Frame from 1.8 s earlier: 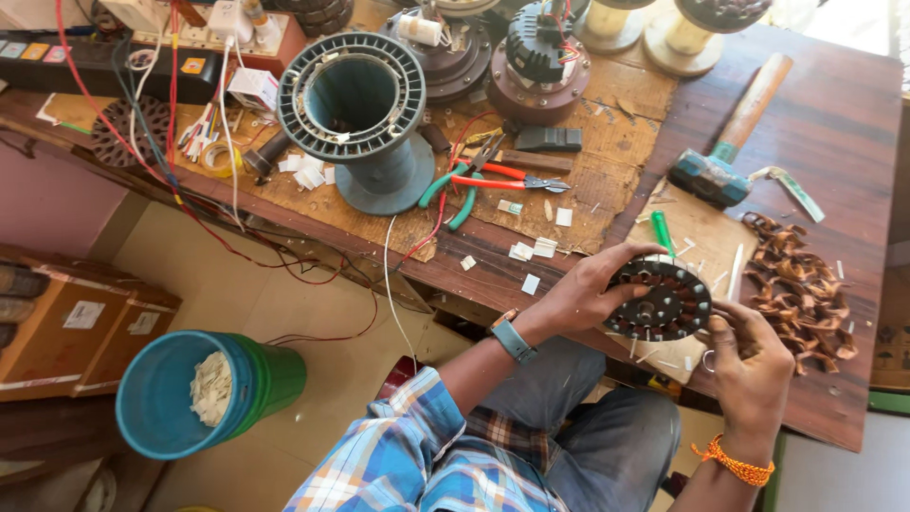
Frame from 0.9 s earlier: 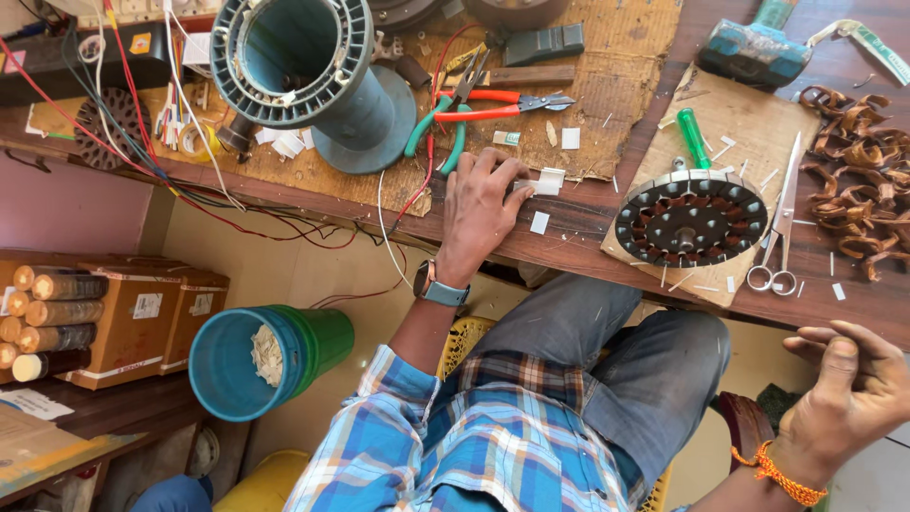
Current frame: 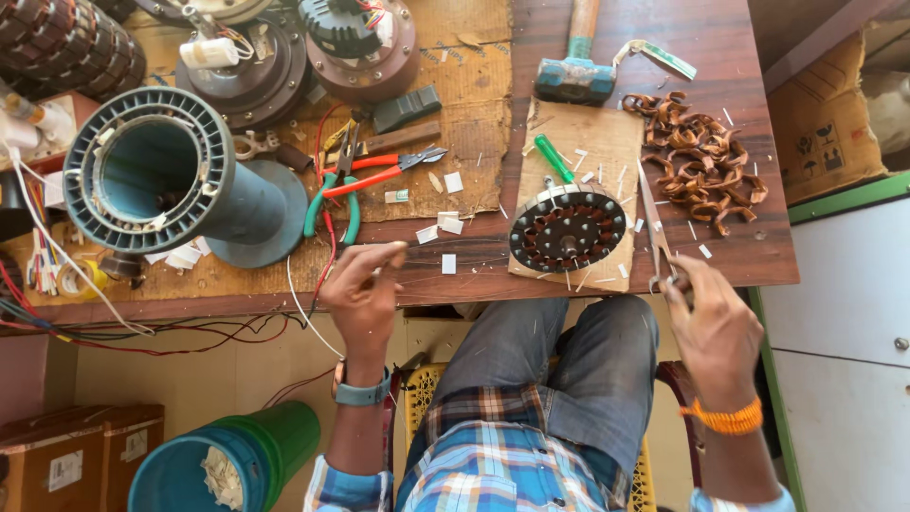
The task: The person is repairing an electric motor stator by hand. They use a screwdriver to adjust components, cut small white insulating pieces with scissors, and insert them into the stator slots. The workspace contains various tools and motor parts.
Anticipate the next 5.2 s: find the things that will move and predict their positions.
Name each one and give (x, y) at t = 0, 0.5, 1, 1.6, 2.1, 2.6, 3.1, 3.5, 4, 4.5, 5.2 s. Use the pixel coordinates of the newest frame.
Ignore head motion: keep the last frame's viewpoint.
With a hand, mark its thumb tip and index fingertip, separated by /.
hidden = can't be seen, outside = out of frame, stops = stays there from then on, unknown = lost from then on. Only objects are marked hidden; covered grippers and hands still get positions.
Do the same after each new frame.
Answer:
steel scissors: (655, 235) (697, 335) (553, 352) (554, 356) (644, 320) (642, 331) (647, 358) (625, 327) (573, 336) (539, 362) (544, 364)
small white insulating piece: (475, 264) (521, 292) (546, 310) (536, 308) (551, 345) (566, 364) (555, 360) (547, 343) (536, 321) (524, 319) (522, 323)
left hand: (398, 252)/(397, 239) (509, 289)/(515, 278) (543, 301)/(544, 296) (529, 296)/(533, 294) (550, 348)/(548, 320) (558, 367)/(564, 356) (562, 363)/(562, 358) (543, 359)/(564, 354) (531, 319)/(535, 306) (521, 313)/(522, 310) (519, 314)/(520, 317)
right hand: (664, 285)/(678, 257) (624, 360)/(624, 323) (557, 431)/(531, 374) (559, 431)/(545, 399) (572, 355)/(583, 320) (575, 369)/(578, 346) (571, 369)/(584, 358) (560, 356)/(578, 330) (551, 402)/(540, 356) (547, 446)/(521, 395) (555, 445)/(536, 399)

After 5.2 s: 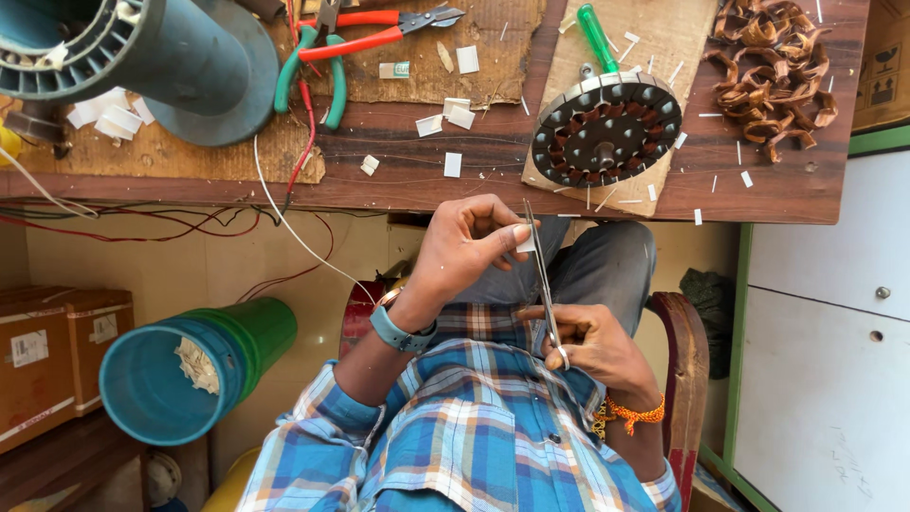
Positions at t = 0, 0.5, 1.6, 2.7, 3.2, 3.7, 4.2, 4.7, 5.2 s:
steel scissors: (545, 284) (629, 250) (547, 286) (689, 160) (693, 152) stops
small white insulating piece: (525, 239) (521, 213) (537, 236) (536, 245) (554, 225) (565, 216) (562, 207) (595, 213) (561, 226)
left hand: (524, 228)/(523, 232) (503, 213)/(509, 212) (530, 230)/(533, 225) (525, 242)/(526, 238) (547, 228)/(548, 222) (558, 222)/(560, 217) (561, 221)/(558, 214) (585, 227)/(584, 216) (553, 229)/(554, 222)
right hand: (541, 364)/(524, 317) (579, 328)/(560, 287) (533, 361)/(528, 328) (675, 199)/(685, 167) (560, 229)/(565, 219) (576, 224)/(577, 209) (565, 206)/(560, 203) (600, 207)/(610, 184) (566, 227)/(568, 217)

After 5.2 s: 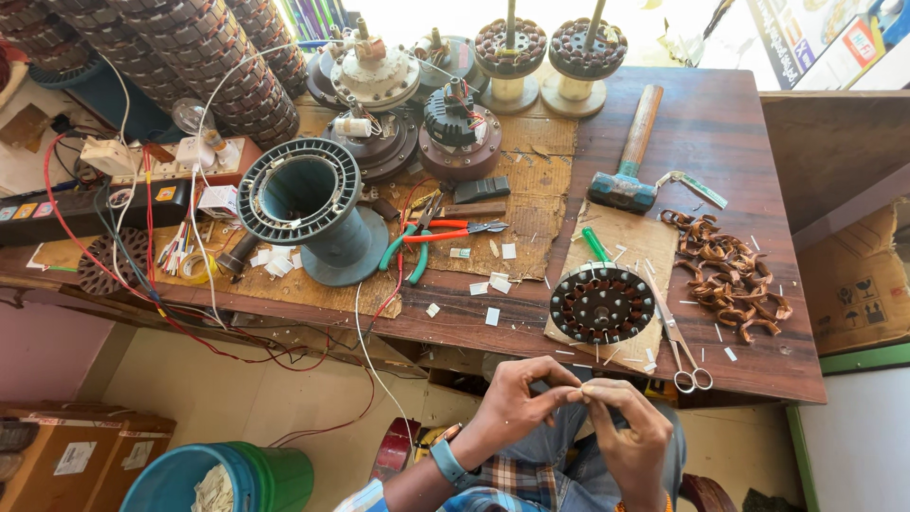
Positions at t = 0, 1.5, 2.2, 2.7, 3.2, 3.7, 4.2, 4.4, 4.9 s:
round motor stator with shaft: (601, 304) (601, 304) (601, 304) (601, 304) (601, 304) (601, 304) (601, 304) (615, 305) (610, 323)
small white insulating piece: (583, 391) (588, 406) (583, 402) (582, 401) (577, 455) (568, 442) (583, 425) (631, 424) (676, 431)
left hand: (575, 391)/(577, 386) (584, 407)/(584, 405) (578, 406)/(573, 399) (572, 400)/(573, 390) (572, 450)/(584, 433) (563, 448)/(568, 425) (579, 425)/(575, 412) (603, 365)/(606, 330) (599, 333)/(600, 296)
right hand: (588, 394)/(588, 384) (588, 410)/(601, 406) (592, 406)/(588, 393) (582, 408)/(589, 394) (589, 456)/(590, 453) (576, 444)/(575, 445) (594, 434)/(591, 429) (636, 429)/(637, 427) (677, 427)/(683, 429)

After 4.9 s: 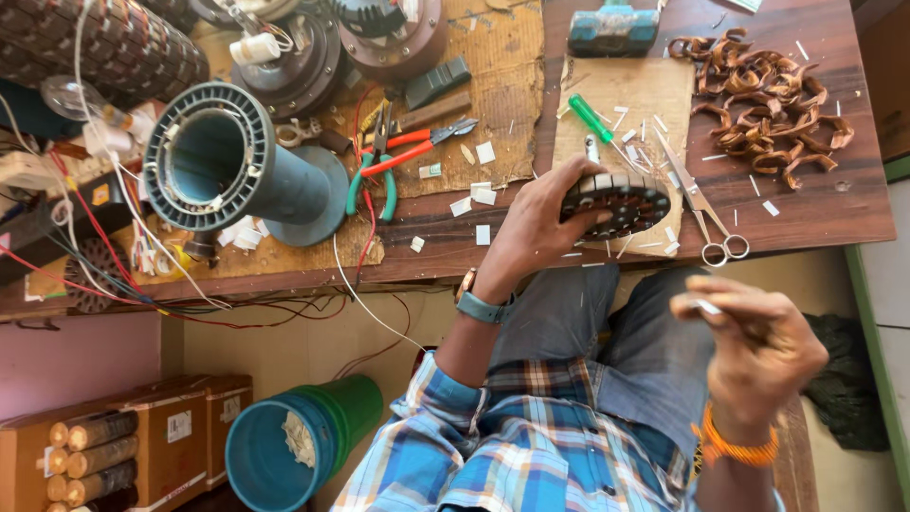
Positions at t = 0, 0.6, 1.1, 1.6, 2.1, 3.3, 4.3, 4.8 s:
round motor stator with shaft: (616, 203) (619, 219) (620, 228) (633, 216) (637, 209) (638, 222) (646, 206) (629, 193)
small white insulating piece: (707, 306) (625, 246) (612, 271) (663, 230) (654, 221) (646, 239) hidden hidden
left hand: (607, 215)/(600, 171) (614, 237)/(625, 193) (610, 246)/(624, 210) (624, 231)/(633, 200) (634, 225)/(643, 191) (630, 249)/(643, 205) (642, 231)/(653, 198) (632, 207)/(637, 181)
right hand: (708, 301)/(716, 302) (634, 244)/(638, 246) (620, 262)/(636, 264) (667, 224)/(679, 226) (671, 222)/(666, 211) (669, 252)/(654, 237) (680, 237)/(656, 217) (673, 217)/(641, 196)

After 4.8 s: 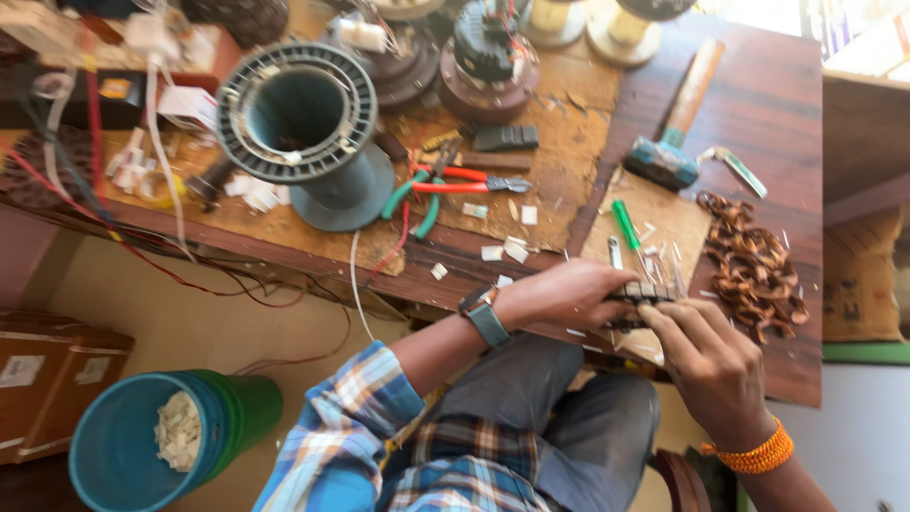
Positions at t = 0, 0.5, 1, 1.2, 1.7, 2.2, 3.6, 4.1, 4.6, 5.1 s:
round motor stator with shaft: (638, 300) (638, 305) (627, 328) (627, 337) (619, 344) (618, 347) hidden (713, 290) (702, 299) (695, 292)
left hand: (628, 312)/(637, 292) (626, 322)/(646, 296) (619, 344)/(617, 299) (622, 350)/(613, 308) (614, 357)/(606, 319) (610, 359)/(608, 324) (343, 314)/(336, 303) (333, 203)/(303, 185) (323, 203)/(310, 183) (337, 209)/(320, 190)
right hand: (668, 334)/(651, 306) (652, 332)/(656, 308) (626, 346)/(649, 315) (625, 355)/(646, 321) (617, 357)/(635, 333) (625, 357)/(640, 332) unknown

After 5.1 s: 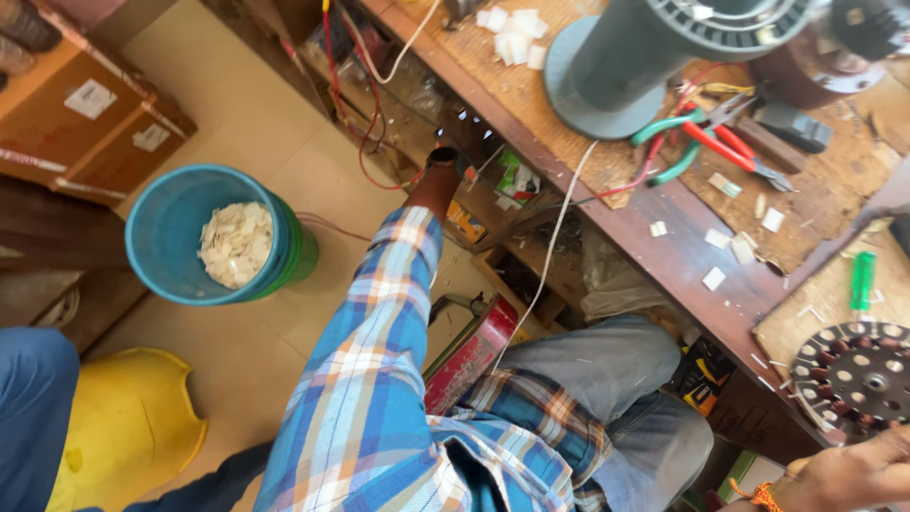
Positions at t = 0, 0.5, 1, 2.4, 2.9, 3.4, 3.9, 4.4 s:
round motor stator with shaft: (857, 381) (780, 356) (807, 357) (810, 340) (810, 334) (809, 338) (797, 317) (810, 310)
left hand: (519, 103)/(512, 73) (465, 235)/(460, 226) (727, 370)/(775, 356) (790, 340)/(831, 318) (794, 342)/(857, 327) (792, 345)/(850, 340) (794, 324)/(809, 300) (808, 321)/(839, 280)
right hand: outside/(892, 412) (825, 393)/(850, 371) (835, 382)/(865, 344) (815, 388)/(835, 379) (819, 372)/(825, 354) (830, 359)/(818, 365) (808, 359)/(838, 345) (819, 341)/(857, 331)

